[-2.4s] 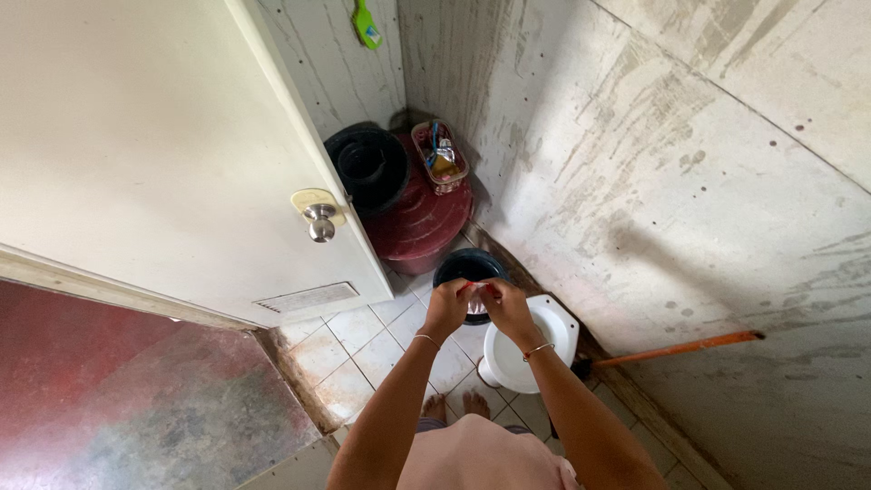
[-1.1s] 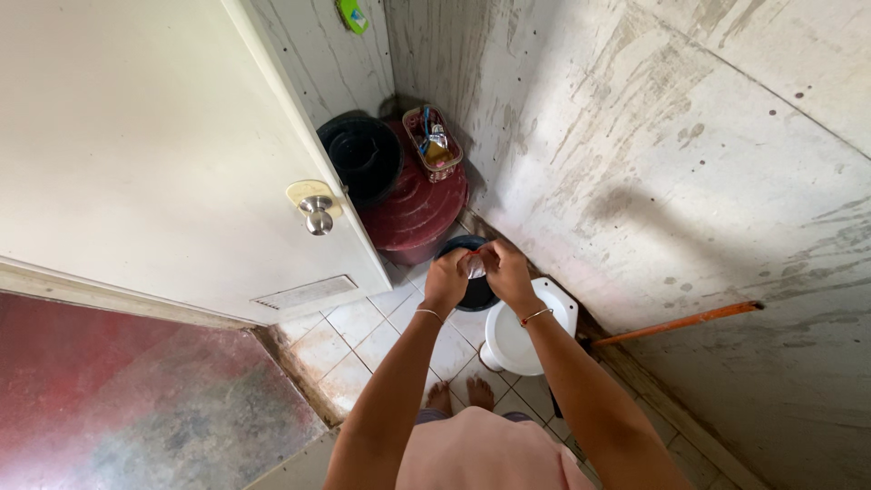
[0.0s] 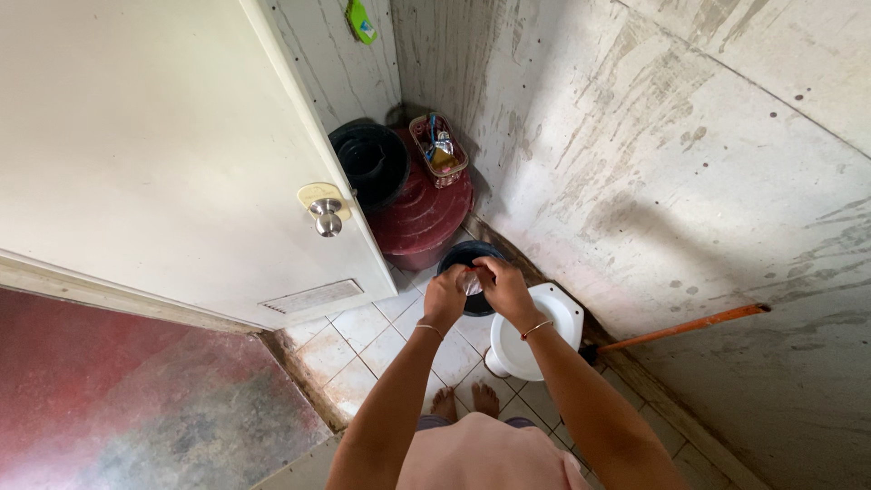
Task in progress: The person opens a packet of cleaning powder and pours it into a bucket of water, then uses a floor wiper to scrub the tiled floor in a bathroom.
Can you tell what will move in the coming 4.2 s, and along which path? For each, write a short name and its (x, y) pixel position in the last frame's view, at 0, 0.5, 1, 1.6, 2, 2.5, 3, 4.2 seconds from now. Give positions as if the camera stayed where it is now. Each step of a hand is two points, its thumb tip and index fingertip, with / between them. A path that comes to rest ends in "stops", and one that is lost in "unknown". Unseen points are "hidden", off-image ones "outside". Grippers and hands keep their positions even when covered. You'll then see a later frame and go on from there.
red and white cleaning powder packet: (470, 282) (485, 274) (499, 272) (502, 265) (505, 271) (490, 239) (501, 266) (512, 247)
left hand: (462, 274)/(466, 270) (484, 259)/(484, 252) (496, 258)/(495, 255) (494, 244)/(498, 241) (496, 254)/(499, 257) (476, 226)/(481, 225) (503, 229)/(491, 204) (495, 239)/(507, 238)
right hand: (479, 269)/(475, 262) (503, 250)/(496, 251) (512, 249)/(513, 250) (512, 244)/(508, 242) (511, 240)/(508, 248) (490, 267)/(500, 247) (515, 234)/(511, 233) (515, 224)/(514, 234)

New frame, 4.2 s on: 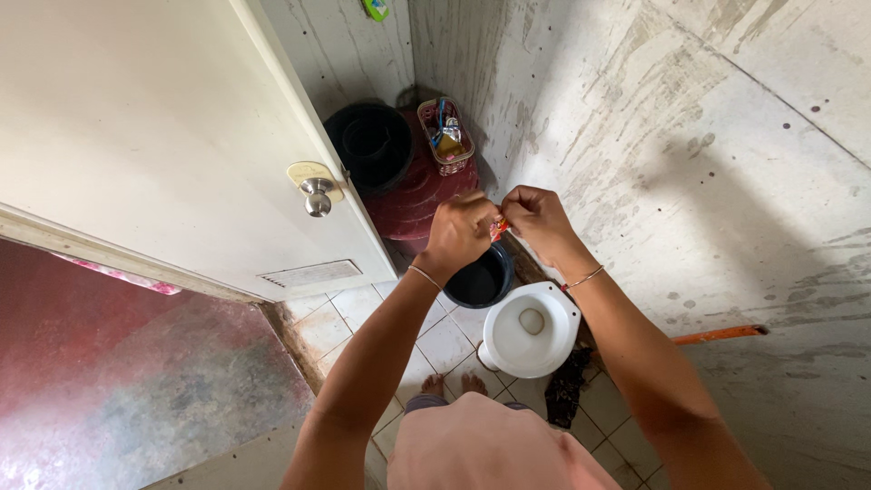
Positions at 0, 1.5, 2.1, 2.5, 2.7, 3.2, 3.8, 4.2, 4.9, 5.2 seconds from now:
red and white cleaning powder packet: (498, 227) (497, 202) (503, 188) (516, 183) (511, 183) (500, 195) (486, 182) (472, 160) (459, 180) (478, 163)
left hand: (480, 217)/(492, 217) (492, 191)/(493, 194) (495, 179)/(499, 183) (508, 180)/(512, 184) (506, 181)/(511, 188) (497, 169)/(497, 166) (481, 155)/(485, 154) (455, 141)/(463, 130) (468, 168)/(483, 171) (456, 130)/(473, 134)
right hand: (505, 205)/(502, 215) (507, 189)/(501, 196) (507, 180)/(505, 181) (522, 184)/(525, 186) (512, 186)/(517, 186) (506, 170)/(505, 162) (498, 154)/(493, 148) (494, 165)/(488, 140) (465, 159)/(460, 149) (488, 143)/(490, 142)

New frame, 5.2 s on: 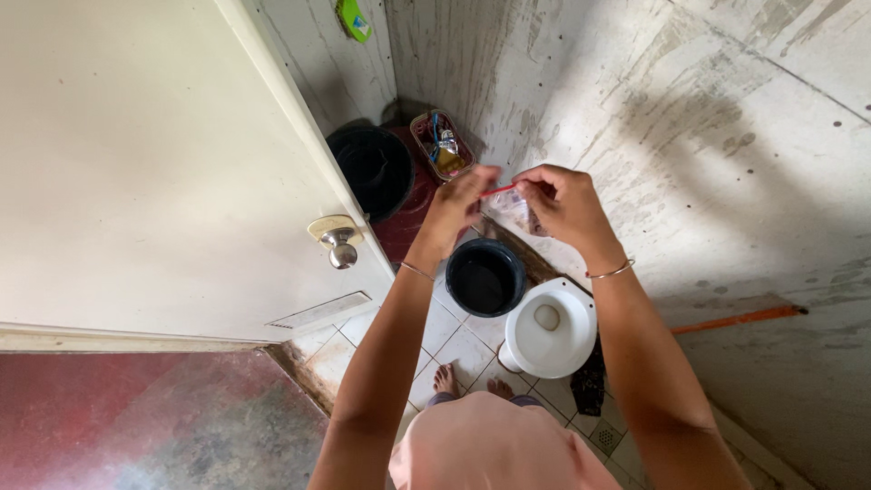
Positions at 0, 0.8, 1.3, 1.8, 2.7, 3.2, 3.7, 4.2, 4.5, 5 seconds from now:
red and white cleaning powder packet: (510, 207) (516, 236) (536, 248) (614, 301) (726, 365) (735, 364) (740, 348) (730, 314) (732, 318) (763, 350)
left hand: (480, 175)/(495, 173) (507, 215)/(511, 214) (524, 229)/(530, 225) (604, 280)/(620, 277) (737, 340)/(729, 335) (724, 336)/(731, 342) (740, 306)/(745, 313) (674, 267)/(680, 268) (680, 284)/(673, 279) (744, 322)/(755, 320)
right hand: (520, 186)/(519, 184) (525, 212)/(520, 219) (547, 233)/(547, 235) (619, 282)/(617, 287) (738, 340)/(737, 339) (769, 352)/(781, 358) (779, 362)/(761, 349) (803, 341)/(790, 332) (798, 329)/(791, 316) (802, 331)/(794, 322)

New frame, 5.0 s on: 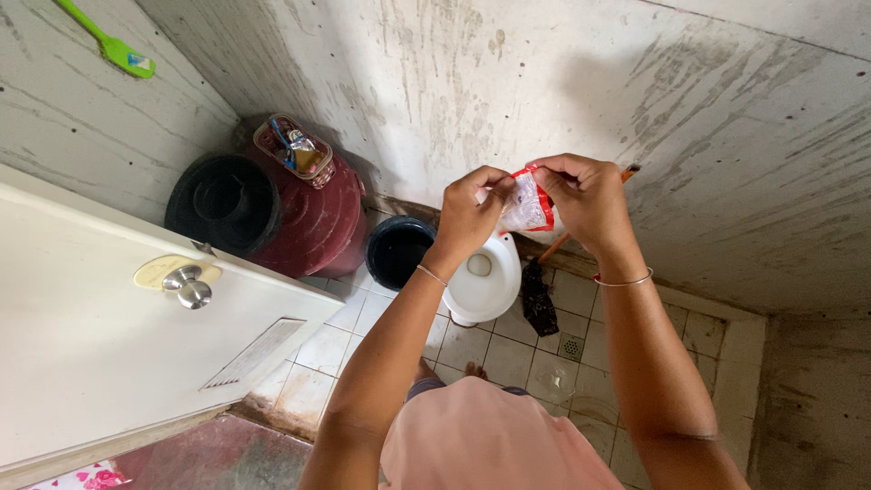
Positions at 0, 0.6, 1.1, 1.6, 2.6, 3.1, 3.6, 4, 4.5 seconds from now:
red and white cleaning powder packet: (524, 203) (519, 195) (517, 202) (517, 201) (504, 201) (525, 205) (529, 200) (523, 202) (528, 213)
left hand: (505, 186)/(515, 180) (518, 178)/(519, 169) (508, 192)/(501, 187) (512, 175)/(503, 182) (498, 188)/(502, 189) (521, 197)/(518, 193) (515, 197)/(528, 196) (514, 198)/(520, 203) (530, 198)/(528, 195)
right hand: (535, 172)/(530, 167) (528, 178)/(526, 173) (522, 190)/(528, 192) (524, 176)/(524, 184) (513, 185)/(510, 187) (532, 195)/(529, 197) (536, 196)/(543, 202) (529, 194)/(527, 197) (545, 197)/(542, 191)

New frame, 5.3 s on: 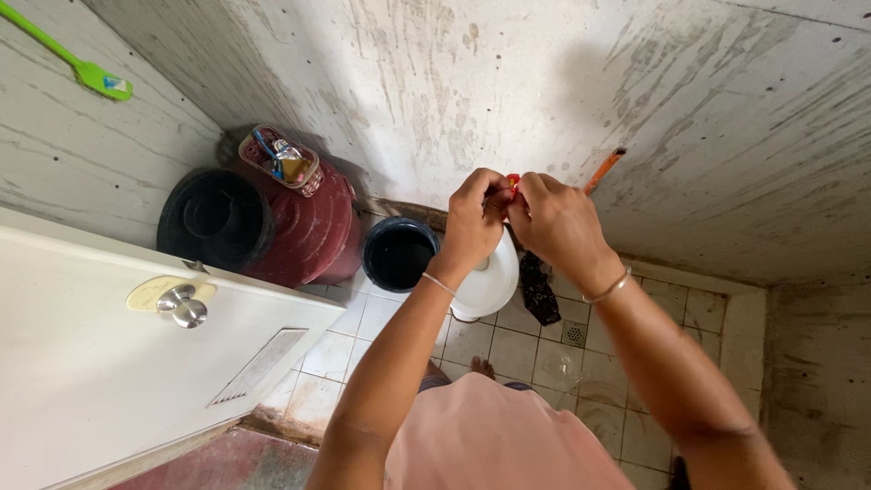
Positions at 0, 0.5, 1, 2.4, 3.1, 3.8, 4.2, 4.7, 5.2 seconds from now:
red and white cleaning powder packet: (513, 188) (506, 182) (505, 180) (514, 187) (511, 192) (495, 184) (469, 189) (428, 222) (326, 219)
small red and yellow packet scrap: hidden hidden hidden hidden hidden hidden (485, 172) (444, 198) (329, 197)
left hand: (502, 193)/(505, 190) (491, 200)/(502, 189) (492, 170)/(492, 170) (514, 161)/(513, 160) (487, 182)/(511, 162) (500, 175)/(498, 171) (486, 196)/(473, 178) (424, 222)/(424, 214) (334, 224)/(332, 218)
right hand: (519, 198)/(528, 202) (505, 183)/(523, 189) (511, 168)/(503, 168) (533, 159)/(528, 148) (513, 163)/(515, 170) (509, 152)/(506, 161) (498, 153)/(489, 163) (452, 194)/(451, 193) (343, 206)/(345, 206)

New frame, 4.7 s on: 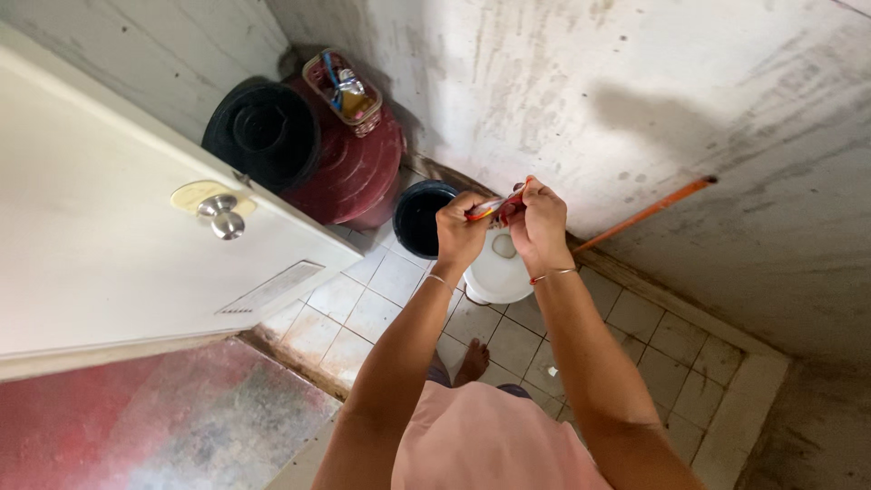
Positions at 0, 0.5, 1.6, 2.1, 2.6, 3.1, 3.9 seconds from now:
red and white cleaning powder packet: (491, 208) (385, 174) (308, 162) (375, 187) (404, 175) (433, 176) (441, 178)
small red and yellow packet scrap: (520, 189) (395, 151) (315, 86) (324, 102) stops
left hand: (489, 207)/(492, 200) (391, 181)/(391, 175) (307, 158)/(307, 157) (357, 171)/(362, 168) (382, 169)/(390, 165) (367, 179)/(375, 169) (368, 177)/(374, 170)
right hand: (524, 186)/(524, 184) (406, 166)/(407, 166) (340, 106)/(338, 105) (385, 174)/(373, 195) (408, 172)/(402, 170) (427, 184)/(433, 177) (438, 184)/(443, 180)

